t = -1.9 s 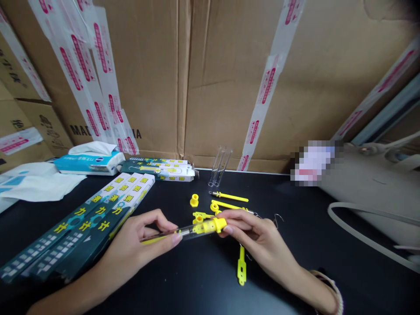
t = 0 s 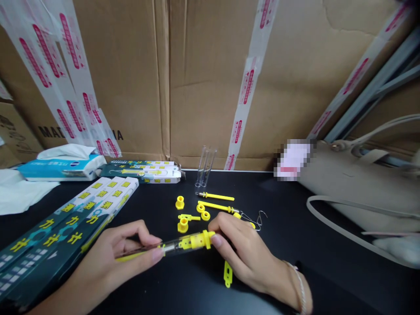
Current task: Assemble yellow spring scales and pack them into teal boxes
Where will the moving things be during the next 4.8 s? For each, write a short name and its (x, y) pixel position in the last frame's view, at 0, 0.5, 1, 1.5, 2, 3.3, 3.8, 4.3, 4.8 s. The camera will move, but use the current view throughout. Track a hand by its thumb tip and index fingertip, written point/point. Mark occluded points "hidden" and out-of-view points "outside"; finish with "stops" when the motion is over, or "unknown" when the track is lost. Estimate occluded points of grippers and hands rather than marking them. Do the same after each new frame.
yellow spring scale with clear tube: (165, 248) (165, 252) (166, 256) (165, 248) (165, 246) (164, 241) (164, 237) stops
left hand: (166, 249)/(148, 255) (168, 255)/(149, 260) (168, 257)/(150, 260) (167, 249)/(152, 253) (166, 249)/(151, 253) (162, 232)/(142, 254) (163, 229)/(143, 252) stops
right hand: (211, 236)/(213, 244) (212, 236)/(219, 253) (217, 246)/(228, 268) (214, 243)/(211, 248) (210, 247)/(205, 230) (199, 227)/(196, 206) (199, 221)/(202, 215) (202, 217)/(201, 212) (201, 217)/(202, 213)

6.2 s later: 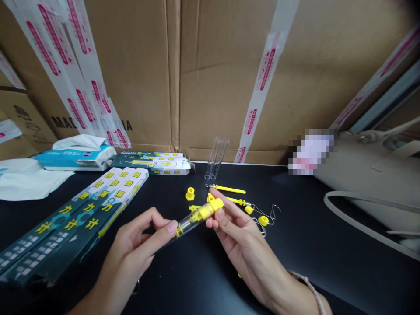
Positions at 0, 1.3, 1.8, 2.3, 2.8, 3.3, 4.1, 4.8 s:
left hand: (179, 219)/(162, 240) (182, 228)/(167, 238) (181, 237)/(170, 239) (181, 238)/(170, 242) stops
right hand: (216, 211)/(214, 193) (215, 210)/(213, 198) (215, 211)/(214, 210) (216, 213)/(211, 205) (219, 214)/(216, 201) (218, 212)/(214, 201) (216, 213)/(216, 208) (215, 213)/(212, 209)

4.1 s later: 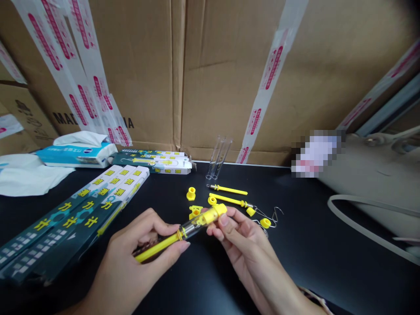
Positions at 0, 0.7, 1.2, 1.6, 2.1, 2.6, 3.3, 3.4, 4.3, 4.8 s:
yellow spring scale with clear tube: (181, 233) (181, 234) (181, 234) (180, 234) (177, 233) (173, 225) (165, 230) (166, 230) (166, 235) (165, 235)
U-shaped metal wire handle: hidden hidden hidden hidden hidden (253, 228) (255, 233) (257, 230) (219, 228) (213, 242)
left hand: (181, 238)/(170, 244) (180, 239)/(169, 245) (178, 242)/(167, 245) (178, 239)/(167, 244) (174, 235)/(166, 239) (173, 234)/(177, 219) (174, 234)/(187, 220) (174, 234)/(188, 221) (194, 242)/(195, 233) (196, 243)/(194, 234)
right hand: (218, 214)/(218, 209) (217, 214)/(214, 210) (217, 214)/(215, 209) (217, 214)/(212, 204) (214, 214)/(204, 206) (234, 204)/(230, 202) (242, 223)/(247, 227) (244, 215)/(248, 221) (227, 210)/(226, 208) (217, 218)/(218, 217)

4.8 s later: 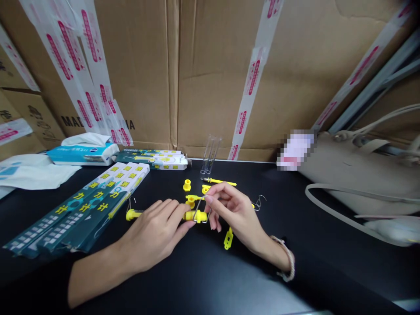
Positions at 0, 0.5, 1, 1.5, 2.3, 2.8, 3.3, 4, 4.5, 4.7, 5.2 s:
yellow spring scale with clear tube: (166, 215) (165, 217) (167, 212) (162, 217) (161, 219) (161, 221) (161, 222) stops
U-shaped metal wire handle: (203, 211) (203, 206) (208, 206) (206, 212) (200, 213) (199, 224) (199, 226) (197, 225) (201, 213) stops
left hand: (191, 220)/(190, 214) (191, 219)/(191, 211) (186, 214)/(191, 209) (187, 214)/(189, 212) (188, 218)/(186, 214) (189, 219)/(187, 217) (188, 218)/(185, 222) (184, 216)/(183, 220) (184, 219)/(186, 214) (185, 219)/(188, 213) (193, 219)/(184, 219)
right hand: (206, 196)/(208, 198) (205, 197)/(199, 193) (206, 197)/(208, 202) (206, 206)/(196, 205) (200, 212)/(186, 205) (200, 222)/(186, 204) (199, 219)/(187, 207) (197, 218)/(186, 202) (202, 213)/(192, 208) (201, 213)/(192, 208) (200, 217)/(192, 215)

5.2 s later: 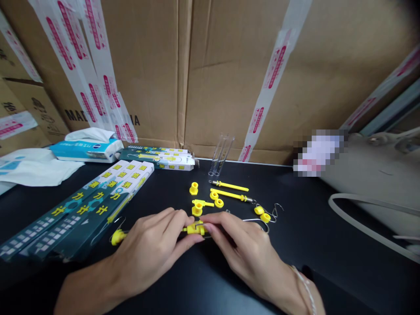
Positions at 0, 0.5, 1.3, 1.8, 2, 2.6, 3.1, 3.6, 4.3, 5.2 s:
yellow spring scale with clear tube: (160, 233) (157, 237) (157, 239) (158, 241) (160, 236) (158, 232) (156, 235) (157, 237) (158, 234) (199, 204)
U-shaped metal wire handle: (209, 229) (207, 237) (212, 236) (213, 237) (213, 236) (214, 233) (214, 232) (214, 234) (218, 239) (242, 186)
left hand: (200, 232)/(190, 230) (195, 233)/(186, 237) (198, 234)/(195, 234) (200, 236)/(195, 232) (199, 235)/(194, 230) (192, 230)/(189, 235) (187, 239)/(192, 234) (183, 249)/(192, 237) (197, 236)/(196, 221) (176, 217)/(178, 209)
right hand: (208, 230)/(200, 226) (211, 238)/(201, 226) (213, 231)/(200, 232) (213, 227)/(202, 230) (217, 227)/(198, 224) (203, 245)/(196, 221) (197, 236)/(195, 234) (197, 239)/(195, 236) (200, 258)/(193, 214) (236, 190)/(231, 183)

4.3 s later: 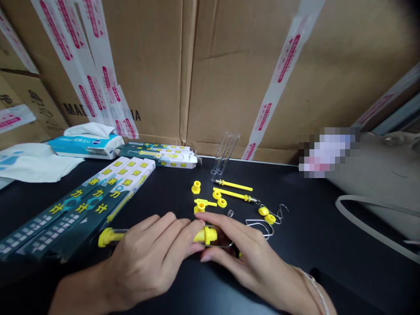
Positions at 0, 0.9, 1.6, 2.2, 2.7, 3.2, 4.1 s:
yellow spring scale with clear tube: (159, 236) (202, 204) (227, 198) (222, 192) (224, 186) (230, 186) (222, 189)
U-shaped metal wire handle: (222, 242) (248, 187) (286, 182) (269, 176) (265, 172) (265, 169) (247, 176)
left hand: (199, 238)/(199, 223) (178, 217)/(180, 209) (185, 230)/(187, 194) (190, 214)/(192, 205) (185, 202)/(180, 211) (180, 202)/(173, 212) (192, 212)/(190, 220)
right hand: (202, 261)/(196, 216) (242, 191)/(236, 183) (267, 185)/(268, 176) (262, 175)/(257, 171) (272, 166)/(256, 165) (273, 164)/(261, 163) (256, 172)/(240, 175)

